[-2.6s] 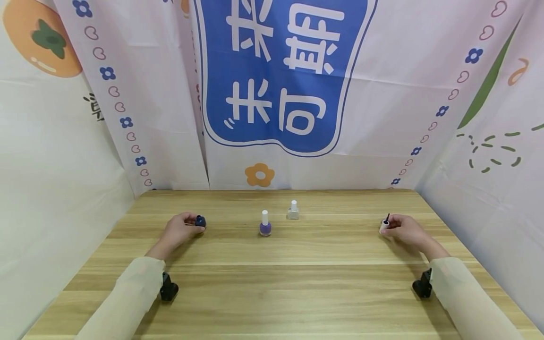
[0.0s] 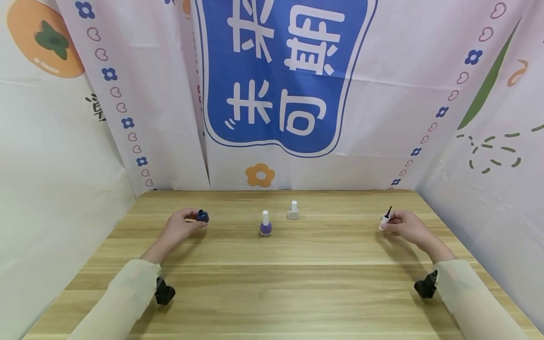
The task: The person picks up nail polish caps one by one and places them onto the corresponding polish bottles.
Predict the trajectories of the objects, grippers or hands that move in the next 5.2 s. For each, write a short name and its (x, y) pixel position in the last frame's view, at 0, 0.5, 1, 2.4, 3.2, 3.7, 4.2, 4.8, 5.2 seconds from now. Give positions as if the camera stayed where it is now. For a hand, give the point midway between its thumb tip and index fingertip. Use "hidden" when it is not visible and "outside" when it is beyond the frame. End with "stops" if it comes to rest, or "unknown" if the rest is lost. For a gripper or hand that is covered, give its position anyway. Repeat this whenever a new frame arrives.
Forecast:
dark blue nail polish bottle: (203, 216) (213, 216) (224, 219) (271, 237) (280, 242) (282, 244) (282, 245) stops
white nail polish cap with brush: (385, 221) (375, 219) (361, 217) (326, 224) (313, 234) (309, 234) (308, 235) (306, 234) (304, 233)
left hand: (197, 219) (207, 219) (218, 222) (266, 239) (275, 245) (276, 247) (277, 248) stops
right hand: (373, 225) (365, 222) (352, 222) (316, 228) (303, 236) (299, 238) (298, 238) (297, 238) (294, 236)

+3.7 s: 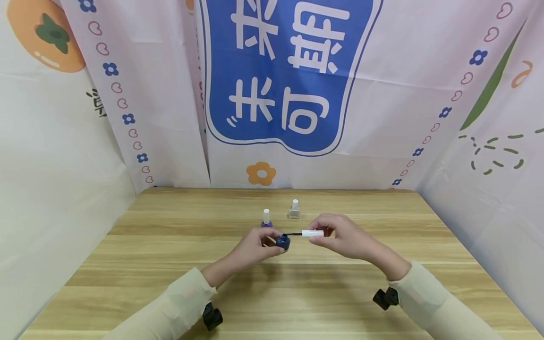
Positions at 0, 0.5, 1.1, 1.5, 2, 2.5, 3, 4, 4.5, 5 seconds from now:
white nail polish cap with brush: (311, 233) (310, 234) (308, 233) (306, 232) (301, 231) (296, 233) stops
right hand: (301, 238) (300, 237) (299, 237) (296, 235) (291, 233) (286, 236) stops

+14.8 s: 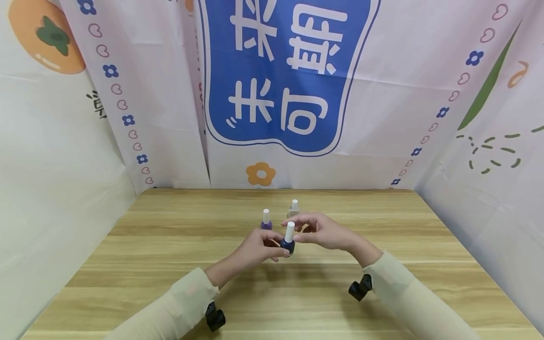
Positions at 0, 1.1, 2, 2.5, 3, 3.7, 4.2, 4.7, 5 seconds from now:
dark blue nail polish bottle: (288, 246) (287, 246) (288, 247) (287, 246) (287, 245) (290, 245) (293, 242) (302, 236) (305, 233)
white nail polish cap with brush: (290, 231) (290, 230) (289, 231) (289, 231) (290, 231) (293, 231) (297, 229) (304, 222) (308, 220)
left hand: (282, 248) (282, 247) (282, 248) (282, 247) (282, 247) (285, 245) (288, 243) (296, 237) (299, 234)
right hand: (280, 231) (281, 236) (279, 235) (279, 236) (279, 236) (284, 237) (288, 233) (296, 227) (299, 225)

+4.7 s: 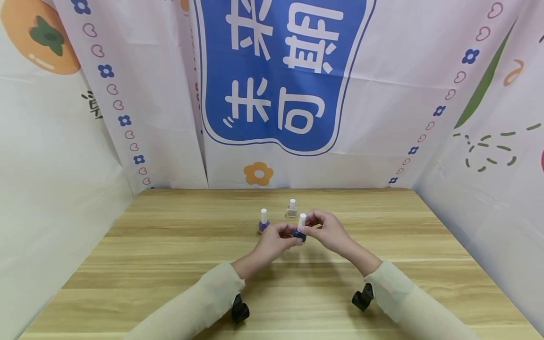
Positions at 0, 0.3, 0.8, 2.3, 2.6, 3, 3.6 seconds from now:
dark blue nail polish bottle: (299, 235) (302, 233) (306, 226) stops
left hand: (294, 236) (297, 233) (300, 226) stops
right hand: (293, 226) (296, 224) (300, 218) stops

